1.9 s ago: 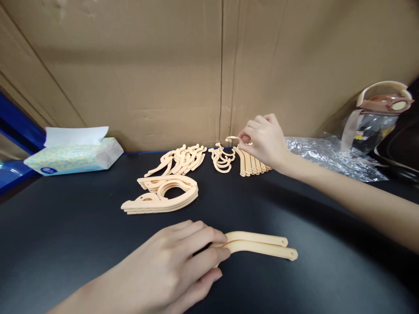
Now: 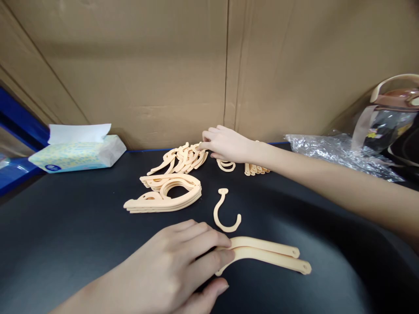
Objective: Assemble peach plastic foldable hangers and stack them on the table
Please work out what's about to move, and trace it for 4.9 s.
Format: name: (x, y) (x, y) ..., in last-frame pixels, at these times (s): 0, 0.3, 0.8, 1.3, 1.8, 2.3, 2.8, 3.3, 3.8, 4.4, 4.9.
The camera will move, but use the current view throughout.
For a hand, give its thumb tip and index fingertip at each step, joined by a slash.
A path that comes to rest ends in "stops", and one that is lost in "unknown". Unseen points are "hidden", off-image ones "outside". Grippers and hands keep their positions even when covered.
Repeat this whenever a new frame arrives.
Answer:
short notched peach hanger piece: hidden hidden hidden hidden (275, 196) (278, 208) (278, 208) (278, 208) (278, 208) (278, 210) (275, 207)
short notched peach hanger piece: hidden hidden hidden hidden (272, 189) (286, 197) (293, 192) (283, 203) (280, 205) (281, 207) (275, 203)
left hand: (226, 272)/(238, 264) (227, 267)/(240, 259) (228, 267)/(241, 260) (228, 268)/(239, 260) (233, 264)/(246, 261) (235, 264)/(250, 258) (232, 263)/(244, 260) (230, 262)/(245, 260) stops
right hand: (210, 151)/(201, 150) (198, 149)/(195, 152) (201, 152)/(198, 154) (202, 144)/(200, 146) (277, 193)/(272, 196) (301, 203)/(284, 202) (297, 196)/(301, 204) (297, 210)/(287, 210) (291, 217)/(276, 207) (284, 217)/(273, 206) (262, 205)/(268, 203)

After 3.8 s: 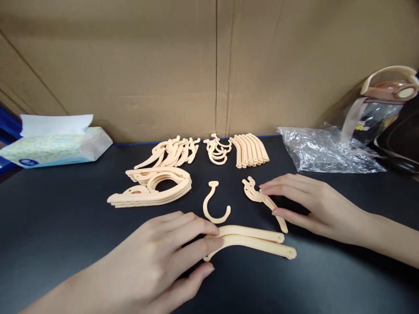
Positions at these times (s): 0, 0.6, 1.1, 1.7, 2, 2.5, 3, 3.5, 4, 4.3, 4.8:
short notched peach hanger piece: (264, 200) (264, 201) (261, 198) (262, 191) stops
short notched peach hanger piece: (266, 196) (267, 197) (262, 194) (263, 186) (264, 183) (266, 182) (264, 185) (266, 184) (264, 186) stops
left hand: (209, 253)/(226, 250) (210, 253)/(226, 250) (208, 254)/(224, 248) (209, 254)/(226, 248) (208, 255)/(229, 242) (208, 253)/(228, 243) (210, 252)/(228, 239) stops
right hand: (276, 207)/(262, 198) (269, 207)/(259, 197) (249, 197)/(255, 194) (254, 186)/(255, 187) (258, 183)/(256, 185) (257, 189)/(259, 186) (258, 192)/(258, 189) (265, 180)/(265, 177) (260, 191)/(258, 188) stops

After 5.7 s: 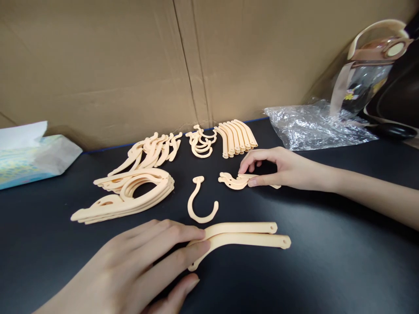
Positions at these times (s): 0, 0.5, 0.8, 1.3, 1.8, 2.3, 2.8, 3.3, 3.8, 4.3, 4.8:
long curved peach hanger arm: (238, 238) (238, 238) (238, 238) (238, 238) (238, 238) (238, 238) (238, 238) (238, 238) (238, 238) (238, 236) (235, 225)
long curved peach hanger arm: (230, 228) (230, 228) (230, 228) (230, 228) (230, 228) (230, 228) (230, 228) (230, 228) (230, 228) (228, 224) (226, 215)
left hand: (186, 275)/(207, 248) (185, 271)/(207, 245) (184, 272)/(206, 245) (183, 273)/(207, 246) (184, 273)/(207, 248) (182, 275)/(206, 248) (183, 272)/(207, 245) (186, 271)/(208, 245) (183, 271)/(206, 246) (188, 261)/(210, 244) (192, 252)/(213, 238)
right hand: (245, 185)/(241, 177) (248, 176)/(242, 171) (248, 176)/(242, 171) (248, 177)/(242, 172) (248, 176)/(242, 172) (248, 177)/(242, 173) (249, 176)/(242, 173) (249, 177)/(242, 174) (249, 177)/(243, 173) (257, 187)/(250, 181) (252, 226)/(245, 228)

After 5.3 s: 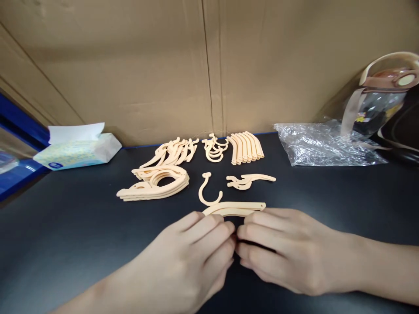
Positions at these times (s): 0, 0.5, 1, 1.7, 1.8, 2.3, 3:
left hand: (231, 254)/(231, 244) (198, 209)/(198, 218) (200, 209)/(212, 204) (197, 204)/(203, 202) (197, 204)/(203, 205) (195, 198)/(204, 195) (200, 198)/(207, 194)
right hand: (245, 253)/(254, 261) (249, 202)/(249, 204) (245, 198)/(245, 202) stops

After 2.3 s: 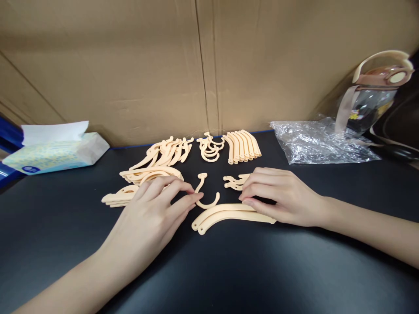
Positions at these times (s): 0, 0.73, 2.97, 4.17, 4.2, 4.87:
peach plastic hanger hook: (196, 195) (198, 195) (237, 257) (244, 213) stops
right hand: (245, 201)/(244, 204) (245, 201)/(245, 203) (247, 214)/(245, 216) (252, 195)/(245, 196) stops

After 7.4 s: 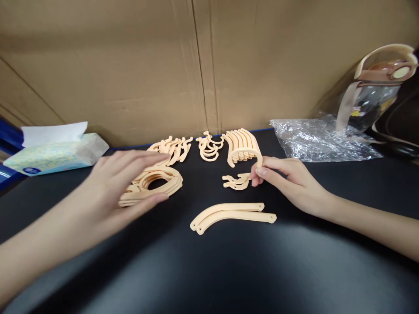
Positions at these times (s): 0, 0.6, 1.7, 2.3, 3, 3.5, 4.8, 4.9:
peach plastic hanger hook: (255, 155) (250, 159) (247, 169) stops
long curved peach hanger arm: (233, 215) (233, 215) (169, 263) (170, 261) (175, 246) (176, 238) stops
left hand: (162, 195)/(171, 162) (198, 228)/(211, 219) (197, 240)/(172, 247) (194, 241)/(180, 259) (194, 231)/(185, 248) (188, 227)/(188, 240) stops
right hand: (254, 168)/(258, 188) (253, 171)/(253, 186) (251, 172)/(243, 182) (249, 174)/(242, 179) (247, 176)/(241, 178) stops

